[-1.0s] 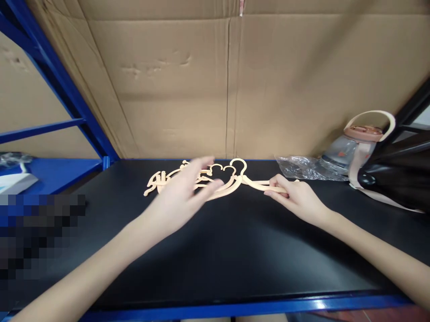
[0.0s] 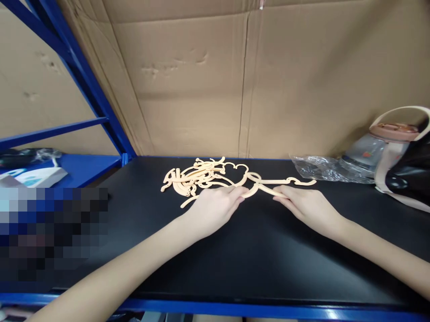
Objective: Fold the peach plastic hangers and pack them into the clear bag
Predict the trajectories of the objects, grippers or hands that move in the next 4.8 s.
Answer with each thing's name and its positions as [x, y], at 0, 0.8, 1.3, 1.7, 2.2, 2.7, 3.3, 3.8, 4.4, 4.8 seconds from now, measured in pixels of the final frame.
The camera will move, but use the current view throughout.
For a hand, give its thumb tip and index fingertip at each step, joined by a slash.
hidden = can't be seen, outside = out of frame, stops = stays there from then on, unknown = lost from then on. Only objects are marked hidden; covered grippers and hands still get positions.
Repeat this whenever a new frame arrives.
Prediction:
peach plastic hanger body with hook: [257, 186] [279, 182] [276, 187] [275, 187] [271, 192] [270, 193] [269, 193] [264, 188] [266, 184] [261, 183]
peach notched hanger arm piece: hidden hidden [204, 167] [211, 155] [232, 167] [214, 155] [203, 173] [203, 181] [205, 195] [204, 195]
left hand: [239, 198]/[246, 191] [209, 171]/[211, 171] [215, 172]/[216, 173] [211, 158]/[207, 158] [229, 175]/[234, 173] [223, 170]/[226, 166] [216, 167]/[216, 168] [217, 185]/[216, 185] [227, 198]/[232, 195] [225, 203]/[230, 200]
right hand: [277, 197]/[279, 200] [276, 181]/[277, 187] [271, 187]/[275, 175] [270, 195]/[274, 167] [273, 197]/[264, 192] [274, 193]/[266, 186] [232, 199]/[231, 199] [233, 199]/[234, 202] [238, 199]/[236, 200] [238, 198]/[234, 201]

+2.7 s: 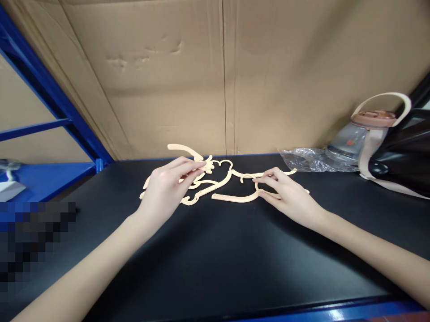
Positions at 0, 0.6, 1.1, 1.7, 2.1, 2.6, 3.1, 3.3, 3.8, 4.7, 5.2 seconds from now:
peach plastic hanger body with hook: [259, 191] [257, 191] [252, 186] [253, 182] [248, 181] [247, 181] [248, 180] [249, 181] [253, 182] [246, 187] [250, 188]
peach notched hanger arm piece: [193, 155] [182, 175] [185, 185] [187, 200] [187, 199] [186, 201] [197, 206] stops
left hand: [204, 170]/[208, 166] [197, 167]/[197, 169] [200, 187]/[199, 188] [212, 201]/[218, 196] [211, 206]/[217, 202] [221, 195]/[222, 201] [220, 201]/[220, 204] stops
right hand: [263, 191]/[254, 184] [219, 201]/[218, 201] [219, 201]/[221, 204] [224, 200]/[222, 202] [224, 200]/[220, 203] [226, 198]/[224, 203] [228, 203]/[227, 207] [230, 203]/[227, 209] [230, 203]/[227, 207] [223, 206]/[222, 209] [220, 208]/[222, 209]

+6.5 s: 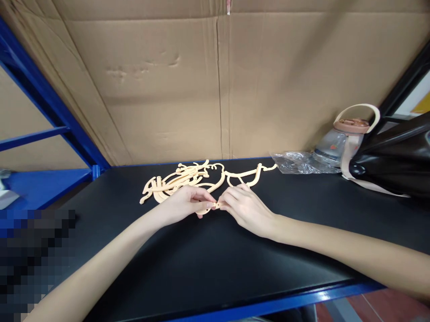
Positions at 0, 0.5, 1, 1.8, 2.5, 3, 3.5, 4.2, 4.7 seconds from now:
peach plastic hanger body with hook: [246, 187] [243, 188] [247, 187] [254, 192] [254, 198] [251, 198] [252, 202] [243, 205] [242, 206]
peach notched hanger arm piece: [198, 208] [196, 214] [197, 212] [187, 205] [185, 206] [184, 210] [185, 210] [179, 223] [184, 229]
peach notched hanger arm piece: hidden hidden hidden hidden hidden hidden [175, 181] [186, 166] [252, 170]
left hand: [216, 205]/[217, 207] [216, 212]/[216, 216] [212, 211]/[220, 211] [210, 205]/[210, 204] [209, 203]/[207, 208] [162, 186]/[165, 188] [175, 183]/[176, 185] [178, 173]/[177, 180] [237, 178]/[235, 190]
right hand: [222, 205]/[222, 208] [223, 210]/[222, 213] [220, 209]/[221, 211] [220, 205]/[222, 203] [219, 211]/[220, 209] [220, 211]/[219, 212] [219, 215]/[220, 217] [213, 230]/[211, 224] [239, 172]/[237, 184]

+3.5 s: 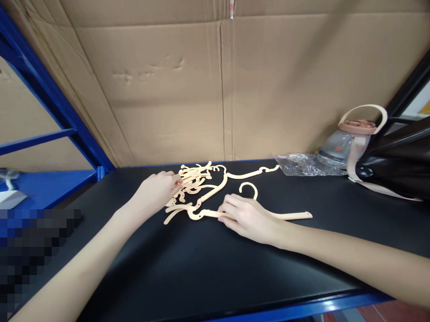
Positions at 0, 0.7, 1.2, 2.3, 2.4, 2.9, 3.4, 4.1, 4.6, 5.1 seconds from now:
peach plastic hanger body with hook: [255, 204] [247, 207] [246, 208] [218, 205] [214, 200] [210, 200] [210, 201] [211, 200] [213, 200] [214, 202]
peach notched hanger arm piece: [187, 211] [182, 224] [187, 231] [147, 217] [149, 205] [147, 197] [147, 206] [152, 199] [159, 196] [162, 195]
peach notched hanger arm piece: [178, 182] [188, 167] [256, 170] [281, 162] [277, 176] [276, 187] [273, 192] [281, 192] [285, 199] [286, 208]
left hand: [178, 184]/[178, 186] [180, 174]/[180, 181] [240, 179]/[238, 191] [247, 202]/[247, 207] [242, 200]/[242, 206] [235, 198]/[238, 201] [238, 200]/[240, 203] [239, 201]/[243, 203] [244, 207]/[246, 208] [246, 212]/[247, 215]
right hand: [222, 217]/[223, 219] [216, 232]/[213, 226] [242, 173]/[240, 185] [280, 167]/[277, 160] [274, 177]/[272, 175] [267, 187]/[263, 192] [264, 192]/[263, 196] [273, 194]/[268, 198] [275, 203]/[273, 204] [276, 211]/[265, 213]

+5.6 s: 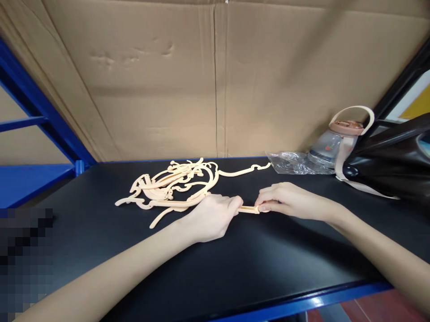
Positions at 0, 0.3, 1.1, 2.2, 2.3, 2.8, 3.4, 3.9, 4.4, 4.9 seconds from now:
peach plastic hanger body with hook: [202, 202] [201, 201] [198, 201] [198, 200] [198, 200] [195, 201] [206, 174] [227, 155] [219, 172] [220, 171]
peach notched hanger arm piece: [139, 202] [132, 209] [126, 209] [129, 207] [129, 208] [121, 211] [138, 215] [155, 201] hidden hidden
peach notched hanger arm piece: [271, 206] [270, 202] [264, 195] [262, 178] [258, 177] [263, 179] [271, 176] [285, 167] [272, 173] [268, 174]
left hand: [234, 211]/[234, 213] [232, 208]/[233, 209] [230, 204]/[231, 206] [228, 203]/[245, 195] [228, 203]/[245, 196] [227, 201]/[241, 193] [252, 228]/[269, 214] [159, 157]/[164, 143] [200, 204]/[193, 204] [186, 199]/[191, 202]
right hand: [260, 208]/[260, 214] [258, 203]/[253, 208] [254, 201]/[247, 200] [270, 168]/[262, 161] [269, 171]/[260, 157] [271, 168]/[273, 175] [270, 174]/[270, 180] [281, 162]/[287, 173] [270, 169]/[270, 176] [266, 172]/[265, 174]

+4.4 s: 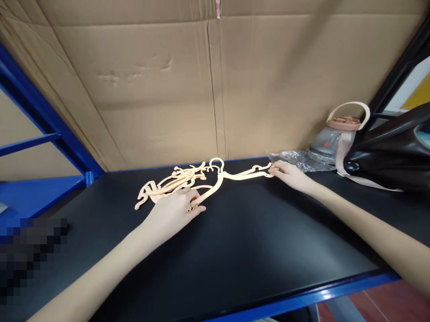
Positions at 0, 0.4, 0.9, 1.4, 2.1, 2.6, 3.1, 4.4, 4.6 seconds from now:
peach plastic hanger body with hook: [221, 174] [223, 173] [236, 196] [229, 190] [226, 189] [230, 189] [231, 191] stops
peach plastic folding hanger: [220, 177] [224, 178] [234, 195] [227, 189] [227, 186] [232, 187] [233, 188] [236, 186] [236, 186]
peach plastic hanger hook piece: hidden hidden hidden hidden hidden hidden hidden [223, 157] [259, 175]
left hand: [205, 206]/[198, 207] [191, 203]/[197, 205] [179, 211]/[199, 211] unknown
right hand: [270, 169]/[271, 176] [267, 172]/[266, 174] [259, 203]/[247, 173] [256, 204]/[261, 196] [257, 199]/[267, 196] [258, 201]/[269, 197] [258, 199]/[267, 200] [259, 189]/[246, 179] [260, 189]/[249, 180]

